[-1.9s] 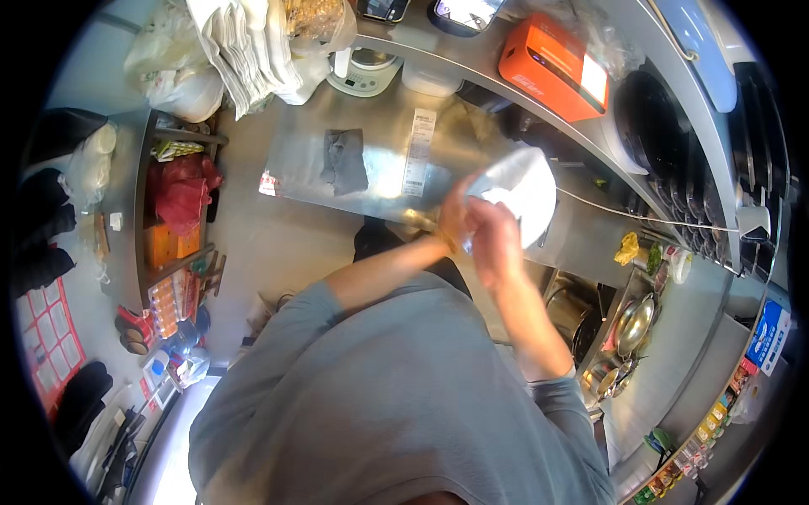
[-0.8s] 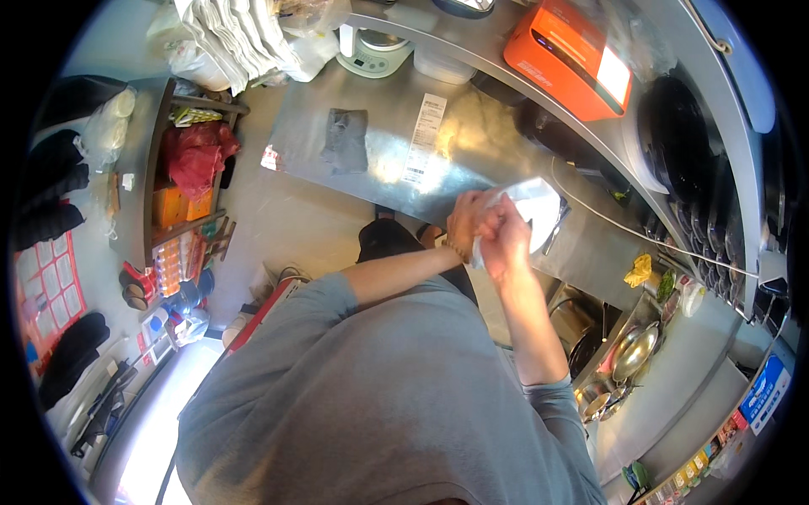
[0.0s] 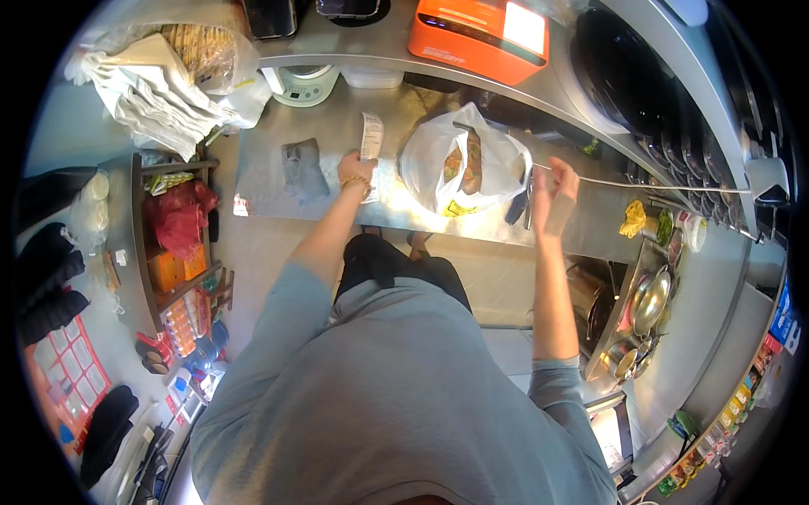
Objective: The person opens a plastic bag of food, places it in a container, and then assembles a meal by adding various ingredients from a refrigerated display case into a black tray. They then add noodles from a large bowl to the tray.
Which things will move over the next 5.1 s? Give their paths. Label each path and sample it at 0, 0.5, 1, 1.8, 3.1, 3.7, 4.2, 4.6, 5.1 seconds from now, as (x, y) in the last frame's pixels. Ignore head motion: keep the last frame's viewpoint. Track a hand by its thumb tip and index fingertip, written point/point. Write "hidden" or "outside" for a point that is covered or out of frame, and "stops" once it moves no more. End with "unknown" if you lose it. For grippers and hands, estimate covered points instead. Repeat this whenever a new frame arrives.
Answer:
white plastic bag with food container: (463, 164) (463, 164) (453, 148) (453, 153) (450, 153) (463, 161) (451, 170) (456, 173) (462, 171)
printed order receipt: (370, 151) (501, 214) (523, 222) (486, 213) (465, 224) (520, 244) stops
black plier stapler: (520, 206) (520, 206) (520, 206) (526, 193) (480, 179) (530, 206) stops
left hand: (378, 161)/(363, 155) (454, 216)/(454, 195) (447, 196)/(447, 180) (447, 183)/(452, 170) (452, 182)/(461, 158) (432, 153)/(406, 138) (405, 164)/(402, 157) (432, 162)/(444, 144) (456, 171)/(462, 162)
right hand: (537, 169)/(545, 162) (492, 197)/(480, 192) (501, 204)/(485, 194) (510, 195)/(530, 203) (488, 170)/(486, 159) (520, 222)/(541, 220) (487, 163)/(481, 168) (449, 163)/(452, 160) (464, 159)/(466, 157)

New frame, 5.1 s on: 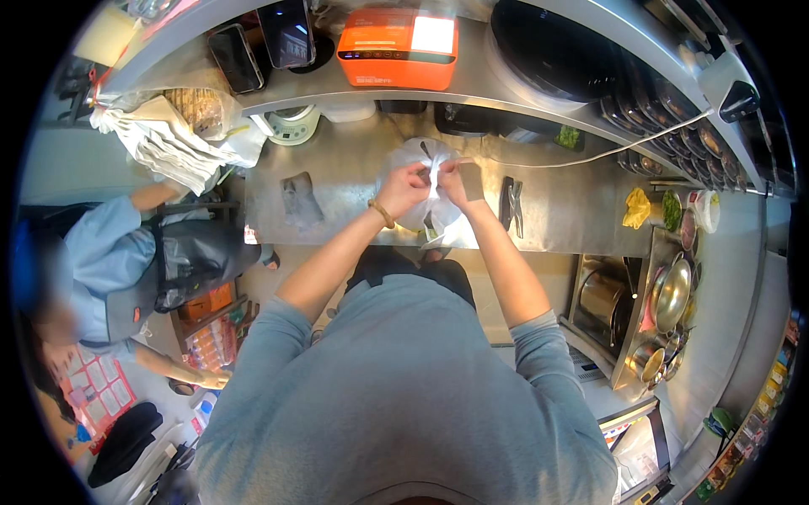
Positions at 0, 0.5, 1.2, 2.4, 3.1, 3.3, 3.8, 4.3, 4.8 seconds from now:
white plastic bag with food container: (427, 184) (426, 189) (432, 182) (356, 208) (431, 185) (430, 185) (434, 180) (446, 179) (431, 175)
red sealing sticker: hidden hidden hidden hidden (464, 161) (453, 155) (434, 156) (426, 178) (420, 176)
left hand: (426, 186)/(430, 176) (371, 179)/(375, 179) (385, 164)/(384, 168) outside (406, 162)/(406, 147) (407, 166)/(405, 157) (420, 150)/(420, 142) (429, 151)/(429, 143) (389, 164)/(387, 154)
right hand: (435, 174)/(437, 172) (478, 183)/(480, 188) (477, 181)/(478, 185) outside (473, 170)/(473, 170) (468, 164)/(467, 163) (452, 160)/(456, 160) (430, 174)/(442, 178) (423, 176)/(436, 174)

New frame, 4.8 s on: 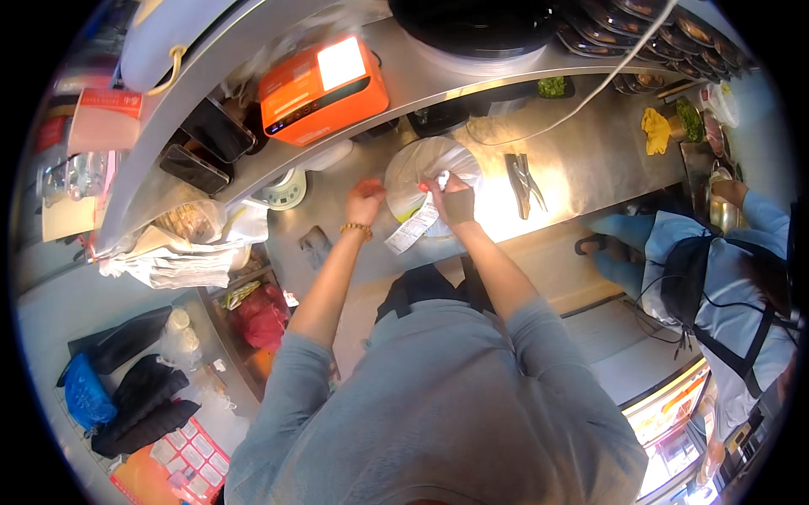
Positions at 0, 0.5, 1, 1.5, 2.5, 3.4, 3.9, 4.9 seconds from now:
white plastic bag with food container: (431, 184) (435, 192) (451, 246) (608, 457) outside outside stops
red sealing sticker: (425, 187) (431, 203) (431, 203) (431, 203) hidden hidden hidden hidden
left hand: (389, 189)/(384, 179) (400, 195)/(399, 194) (396, 192)/(416, 188) (654, 401)/(648, 397) outside outside outside (576, 488)/(585, 481)
right hand: (426, 187)/(438, 180) (474, 176)/(485, 172) (482, 271)/(495, 263) (595, 491)/(609, 470) outside outside (648, 497)/(649, 496) (602, 458)/(604, 458)

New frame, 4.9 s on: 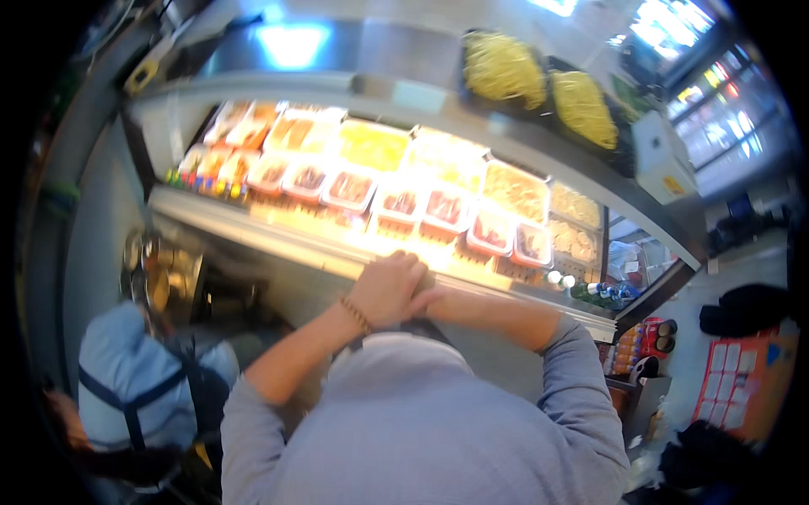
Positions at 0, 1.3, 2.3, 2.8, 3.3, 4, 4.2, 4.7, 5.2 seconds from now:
left hand: (436, 292)/(417, 276) (427, 333)/(428, 328) (336, 301)/(338, 297) (337, 369)/(334, 363) (380, 403)/(374, 397) (391, 471)/(384, 467) (381, 471)/(374, 466) outside (251, 497)/(251, 494)
right hand: (372, 296)/(369, 289) (374, 327)/(380, 315) (427, 297)/(435, 293) (442, 311)/(446, 305) (347, 464)/(339, 455) outside outside (234, 452)/(237, 441) (225, 449)/(226, 443)

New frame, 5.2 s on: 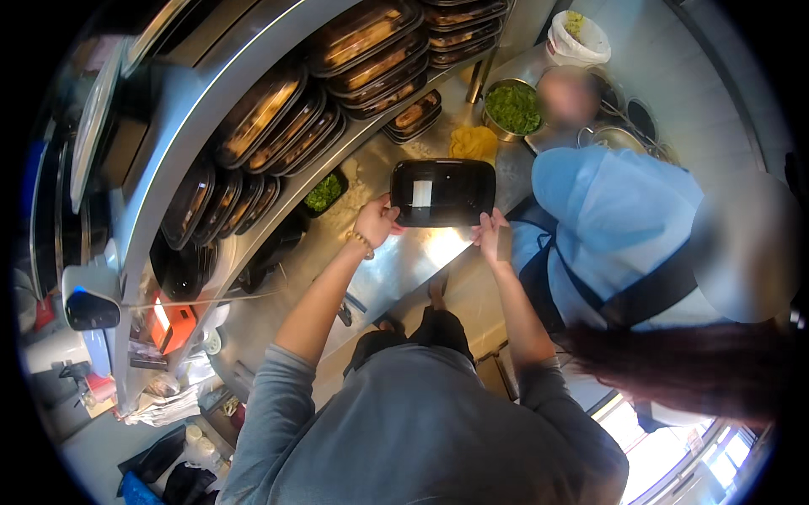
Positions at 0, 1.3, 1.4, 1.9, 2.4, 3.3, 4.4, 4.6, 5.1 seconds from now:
black plastic tray: (442, 193) (458, 202) (458, 205) (453, 215) (424, 233) (453, 194) stops
small white paper slip: (422, 193) (546, 137) (557, 141) hidden hidden hidden hidden hidden hidden
yellow cloth: (473, 144) (473, 144) (473, 144) (473, 144) (476, 152) (515, 179) stops
long printed order receipt: hidden hidden hidden hidden hidden hidden (168, 376) (184, 360) (184, 383)
left hand: (396, 208)/(398, 197) (418, 228)/(420, 219) (418, 228)/(420, 220) (410, 227)/(413, 222) (380, 232)/(383, 231) (368, 320)/(365, 317) (286, 397)/(282, 393) (265, 393)/(263, 387) (180, 400)/(166, 394)
right hand: (483, 214)/(485, 208) (547, 137)/(541, 139) (557, 139)/(551, 140) (554, 149)/(555, 149) (474, 163)/(477, 146) (398, 289)/(401, 281) (172, 387)/(148, 355) (210, 372)/(190, 374) (216, 407)/(206, 405)

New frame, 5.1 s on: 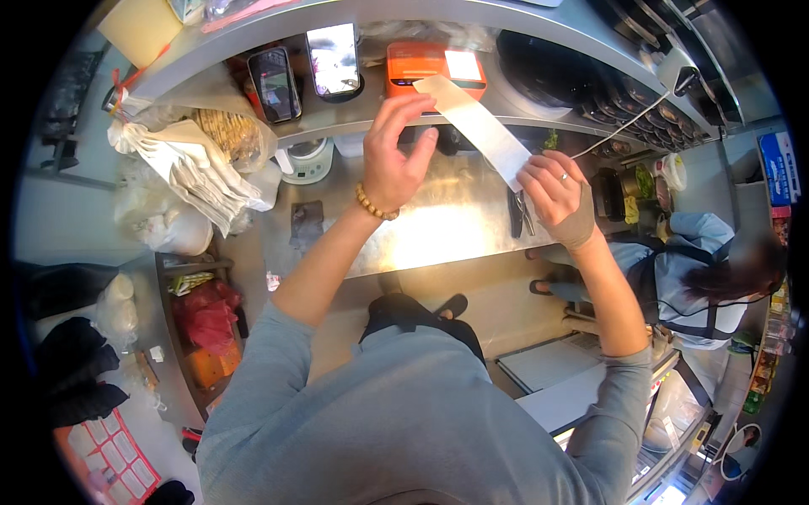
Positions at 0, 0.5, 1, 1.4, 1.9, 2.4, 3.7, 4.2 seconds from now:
long printed order receipt: (478, 129) (605, 317) (639, 402) (642, 418) (653, 415) (640, 437) (633, 435) (642, 420)
left hand: (432, 137)/(430, 106) (576, 365)/(605, 337) (598, 422)/(611, 413) (612, 424)/(617, 422) (638, 406)/(628, 415) (631, 424)/(619, 434) (621, 424)/(618, 419) (623, 415)/(622, 412)
right hand: (532, 185)/(525, 172) (644, 297)/(642, 267) (680, 392)/(677, 385) (671, 421)/(669, 417) (671, 430)/(668, 429) (653, 456)/(649, 455) (640, 456)/(637, 455) (653, 432)/(652, 430)

